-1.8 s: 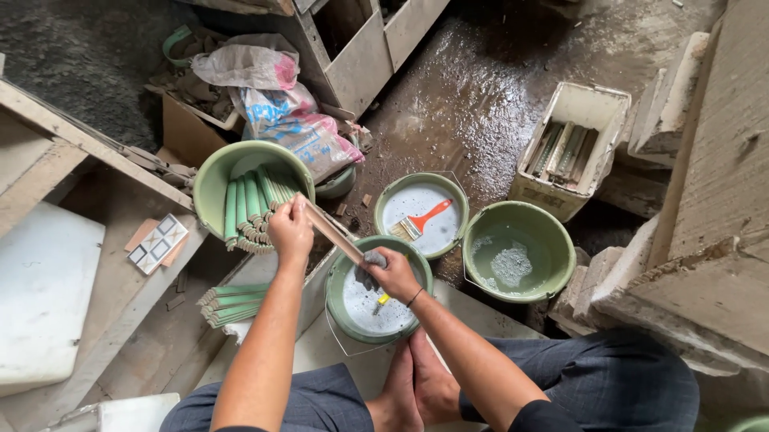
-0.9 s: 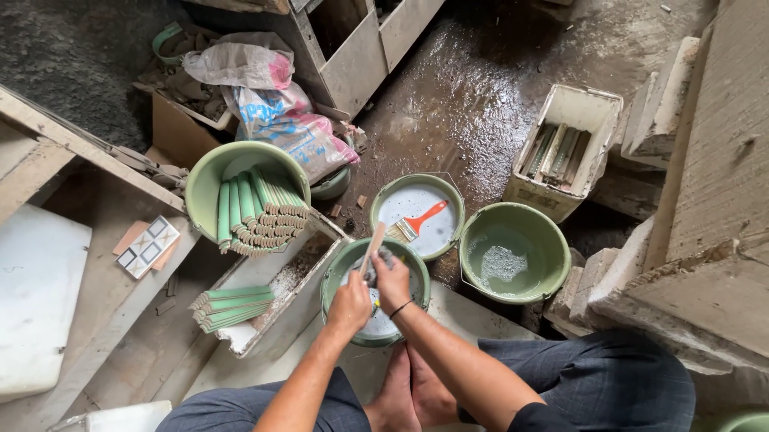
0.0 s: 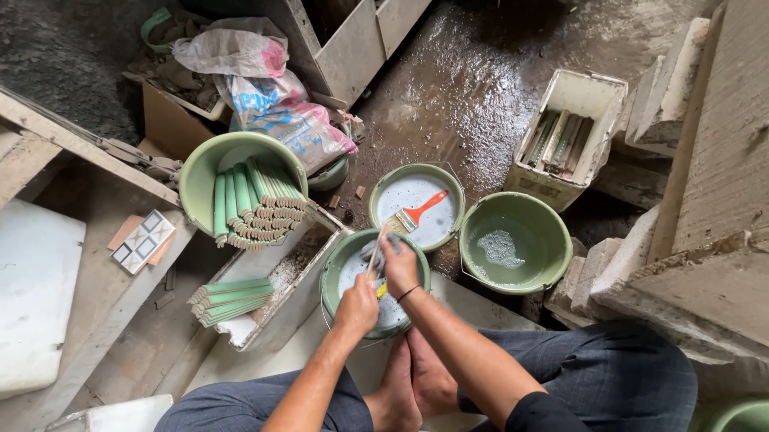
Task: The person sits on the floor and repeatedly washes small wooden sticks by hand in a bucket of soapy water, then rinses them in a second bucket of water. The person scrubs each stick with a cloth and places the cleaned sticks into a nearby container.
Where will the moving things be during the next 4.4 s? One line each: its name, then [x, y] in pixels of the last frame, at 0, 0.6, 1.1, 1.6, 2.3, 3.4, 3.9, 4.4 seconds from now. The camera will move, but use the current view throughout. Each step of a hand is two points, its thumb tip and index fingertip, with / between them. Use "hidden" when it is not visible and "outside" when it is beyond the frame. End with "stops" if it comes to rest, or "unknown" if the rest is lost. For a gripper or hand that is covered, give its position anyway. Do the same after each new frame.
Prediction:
narrow green and tan stick: [376, 257] [378, 267] [377, 260] [370, 248] [378, 273] [344, 219] [336, 236] [315, 264]
grey scrubbing cloth: [383, 248] [386, 248] [381, 245] [373, 260] [382, 248] [364, 254] [392, 225] [372, 245]
left hand: [368, 285]/[369, 287] [371, 296]/[372, 298] [371, 285]/[372, 287] [368, 281]/[365, 285] [377, 295]/[376, 295] [336, 203]/[337, 213] [295, 233]/[305, 239] [358, 243]/[349, 253]
right hand: [372, 235]/[375, 239] [388, 236]/[389, 241] [379, 238]/[382, 243] [369, 249]/[369, 258] [380, 234]/[380, 237] [351, 254]/[356, 251] [380, 225]/[380, 223] [359, 244]/[361, 238]

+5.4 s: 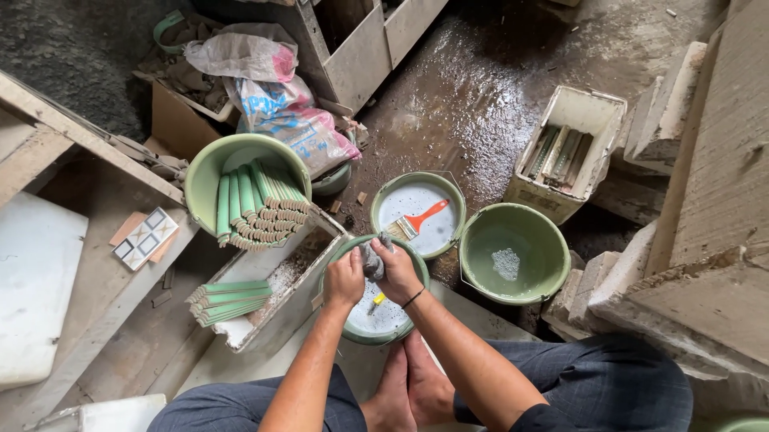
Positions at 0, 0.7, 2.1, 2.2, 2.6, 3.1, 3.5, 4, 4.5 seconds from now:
narrow green and tan stick: [341, 274] [340, 257] [335, 264] [337, 270] [338, 272] [356, 266] [377, 247] [495, 225] [494, 244]
grey scrubbing cloth: [374, 258] [398, 228] [373, 258] [376, 258] [376, 256] [384, 254] [365, 292] stops
left hand: [356, 247]/[360, 264] [365, 240]/[356, 251] [359, 234]/[367, 250] [362, 239]/[367, 255] [362, 241]/[367, 256] [341, 235]/[366, 263] [348, 213]/[369, 243] [507, 210]/[515, 210] [497, 244]/[501, 245]
right hand: [368, 236]/[367, 247] [415, 211]/[404, 213] [365, 240]/[359, 237] [367, 237]/[363, 238] [365, 237]/[367, 243] [377, 240]/[379, 243] [417, 233]/[413, 225] [522, 237]/[523, 241] [496, 203]/[493, 215]

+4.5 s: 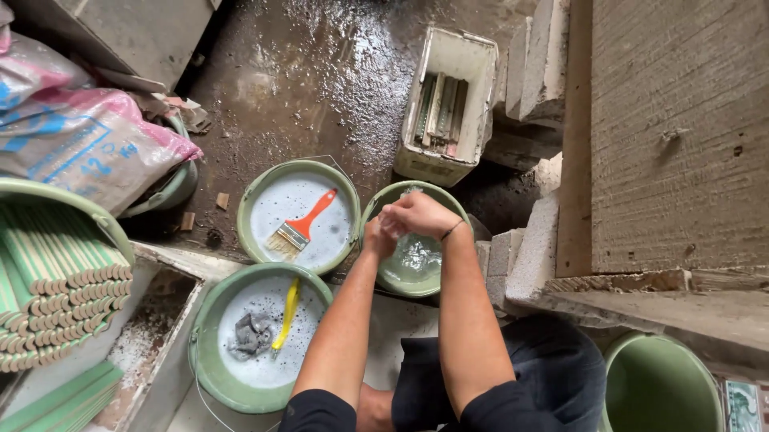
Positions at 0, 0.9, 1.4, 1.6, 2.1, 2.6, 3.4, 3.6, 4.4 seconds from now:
left hand: [389, 233]/[393, 232] [398, 227]/[395, 224] [387, 231]/[392, 213] [384, 232]/[393, 223] [395, 226]/[391, 213] [389, 226]/[398, 220] [388, 238]/[390, 224] stops
right hand: [382, 210]/[381, 224] [384, 200]/[384, 214] [414, 196]/[407, 208] [379, 207]/[378, 222] [419, 212]/[411, 218] [415, 195]/[415, 197] [415, 203]/[416, 202] [423, 225]/[420, 226] [416, 213]/[411, 219]

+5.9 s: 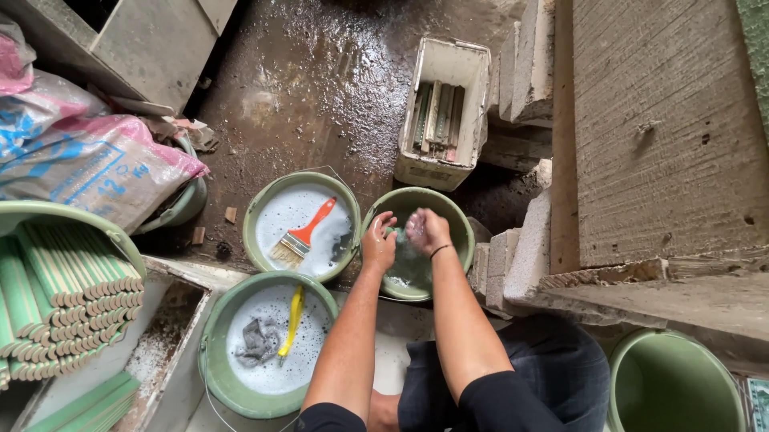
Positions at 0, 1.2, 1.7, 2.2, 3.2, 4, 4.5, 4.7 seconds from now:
narrow green and tan stick: [389, 233] [411, 199] [403, 215] [387, 242] [426, 200] [393, 242] [392, 252] [391, 251]
left hand: [394, 234]/[391, 213] [409, 207]/[414, 195] [381, 250]/[377, 228] [390, 245]/[395, 239] [436, 214]/[440, 206] [401, 246]/[400, 243] [394, 261]/[397, 245] [398, 253]/[398, 243]
right hand: [418, 208]/[413, 214] [423, 185]/[420, 185] [431, 181]/[431, 173] [412, 218]/[411, 219] [478, 167]/[469, 155] [388, 219]/[387, 228] [419, 226]/[411, 236] [387, 234]/[383, 241]

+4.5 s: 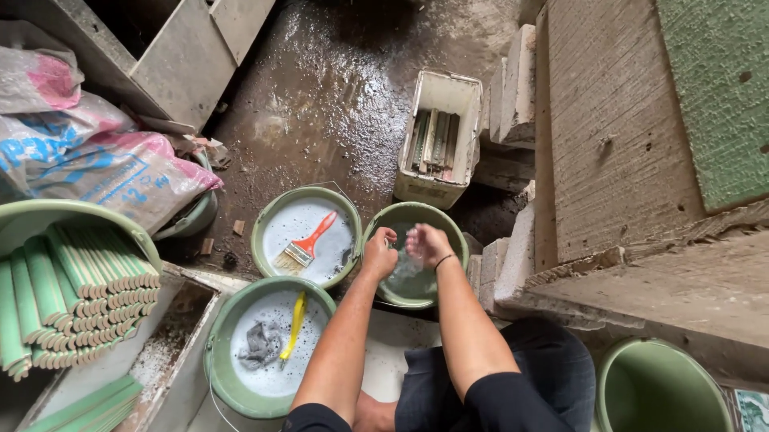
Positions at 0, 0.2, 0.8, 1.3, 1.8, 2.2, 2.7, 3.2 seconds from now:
left hand: [391, 252]/[394, 238] [394, 244]/[395, 237] [393, 243]/[390, 237] [385, 241]/[395, 235] [394, 239]/[398, 237] [390, 250]/[392, 231] [393, 234]/[392, 226] [385, 243]/[388, 240]
right hand: [414, 224]/[407, 233] [385, 218]/[381, 226] [408, 216]/[402, 223] [417, 240]/[419, 245] [377, 210]/[377, 223] [409, 234]/[407, 238] [417, 202]/[416, 203] [373, 217]/[370, 227]

